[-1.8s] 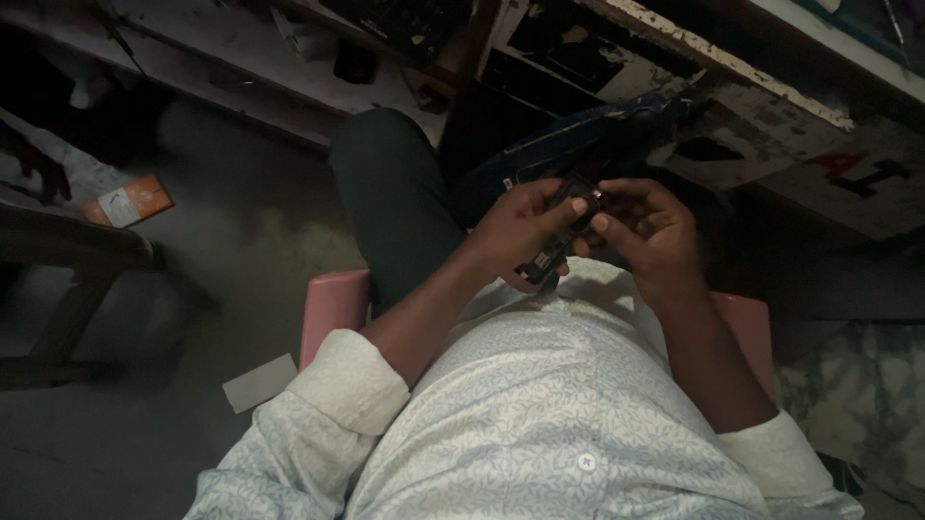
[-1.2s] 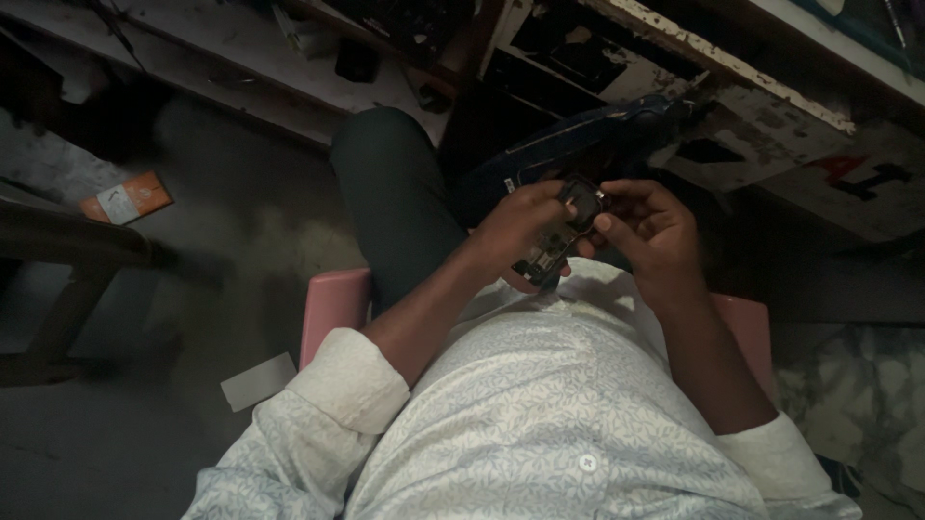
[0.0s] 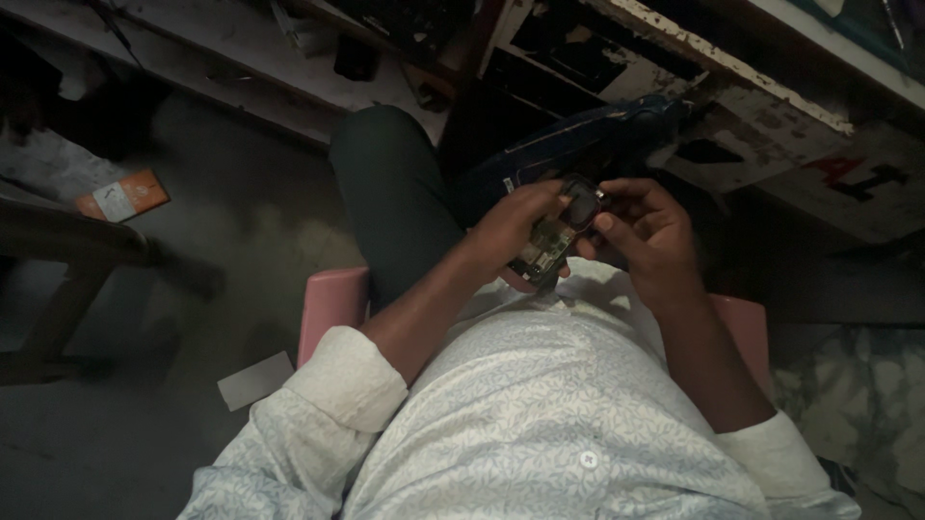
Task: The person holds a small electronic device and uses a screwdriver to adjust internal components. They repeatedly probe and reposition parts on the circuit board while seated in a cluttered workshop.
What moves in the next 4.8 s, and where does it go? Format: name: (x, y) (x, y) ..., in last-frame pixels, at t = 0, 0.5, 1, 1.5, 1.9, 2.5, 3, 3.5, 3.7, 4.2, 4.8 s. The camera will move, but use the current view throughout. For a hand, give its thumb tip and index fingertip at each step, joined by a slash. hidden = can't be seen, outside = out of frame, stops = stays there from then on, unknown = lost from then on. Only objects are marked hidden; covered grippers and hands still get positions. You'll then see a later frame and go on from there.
left hand: (562, 195)/(584, 207) (575, 203)/(589, 206) (584, 228)/(590, 212) (585, 228)/(596, 217) (584, 235)/(591, 211) (583, 240)/(586, 216) (584, 242)/(583, 216) (581, 247)/(581, 222) (580, 247)/(580, 218) (581, 243)/(582, 217) (582, 245)/(573, 226)

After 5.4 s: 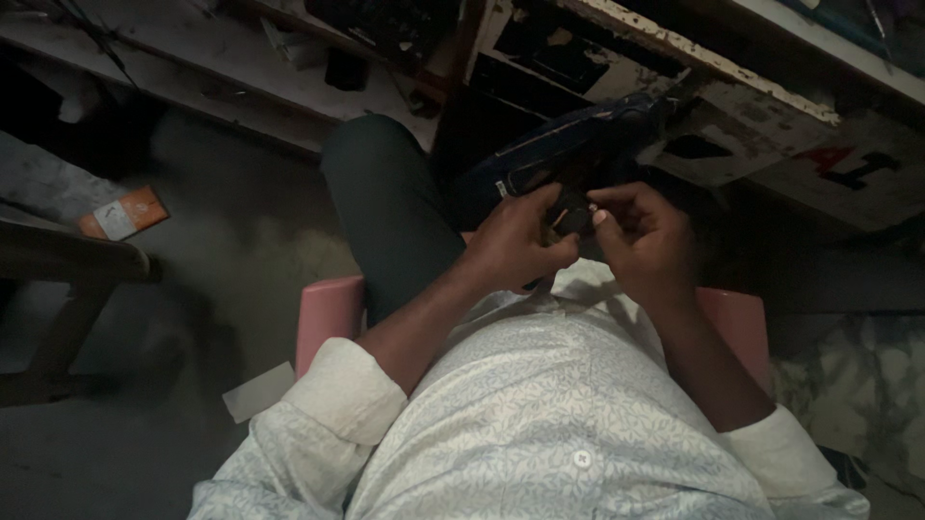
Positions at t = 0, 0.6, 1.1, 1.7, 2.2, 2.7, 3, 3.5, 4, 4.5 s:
small black phone with exposed circuit board: (555, 238) (561, 245) (557, 248) (559, 246) (572, 250) (570, 249) (568, 246) (562, 239) (553, 228) (554, 213)
left hand: (572, 244)/(566, 224) (571, 255)/(566, 228) (577, 264)/(572, 237) (579, 257)/(579, 235) (584, 261)/(581, 235) (584, 257)/(583, 227) (579, 252)/(576, 214) (582, 230)/(584, 211) (563, 187)/(579, 188) (552, 183)/(574, 175)
right hand: (598, 216)/(595, 198) (597, 220)/(594, 205) (596, 227)/(592, 217) (602, 224)/(593, 212) (604, 223)/(605, 209) (606, 224)/(601, 215) (611, 215)/(596, 211) (618, 201)/(590, 202) (613, 199)/(589, 187) (606, 202)/(589, 191)

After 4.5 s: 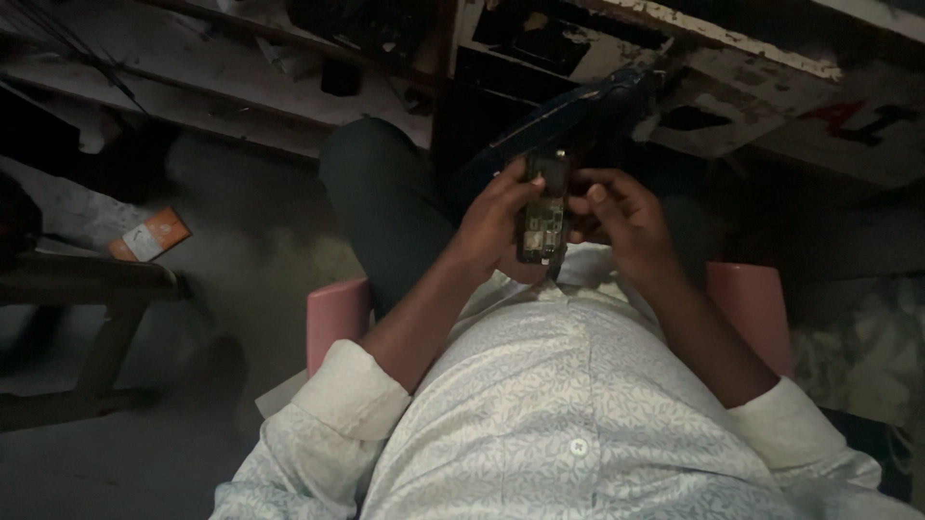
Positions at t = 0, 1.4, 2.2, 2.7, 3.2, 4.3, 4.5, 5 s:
small black phone with exposed circuit board: (543, 207) (534, 197) (523, 201) (527, 206) (524, 206) (529, 194) (533, 195) (543, 193)
left hand: (536, 177)/(560, 166) (543, 187)/(542, 157) (543, 177)/(543, 166) (546, 184)/(545, 177) (537, 172)/(544, 172) (484, 148)/(545, 165) (484, 147)/(550, 156) (501, 155)/(557, 153)
right hand: (595, 191)/(579, 181) (550, 260)/(551, 244) (544, 265)/(552, 248) (547, 260)/(553, 246) (550, 257)/(554, 245) (551, 240)/(552, 250) (556, 238)/(555, 247) (568, 229)/(567, 245)

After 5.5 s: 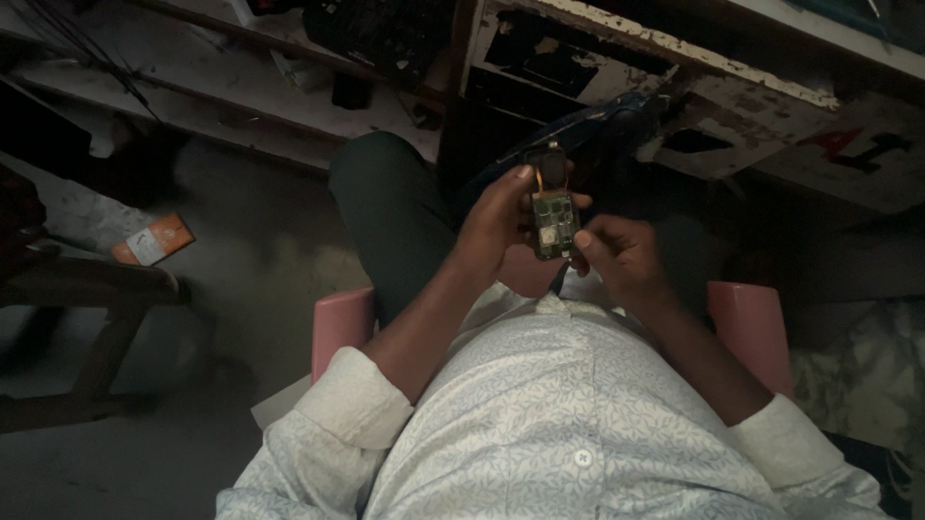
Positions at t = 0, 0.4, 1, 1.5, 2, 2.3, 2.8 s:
left hand: (523, 169)/(563, 168) (542, 176)/(562, 173) (559, 193)/(561, 180) (559, 194)/(560, 183) (552, 193)/(556, 189) stops
right hand: (578, 237)/(576, 255) (580, 236)/(576, 254) (573, 241)/(572, 258) (572, 244)/(570, 259) (567, 246)/(567, 261) (567, 248)/(566, 259) (563, 255)/(564, 264)

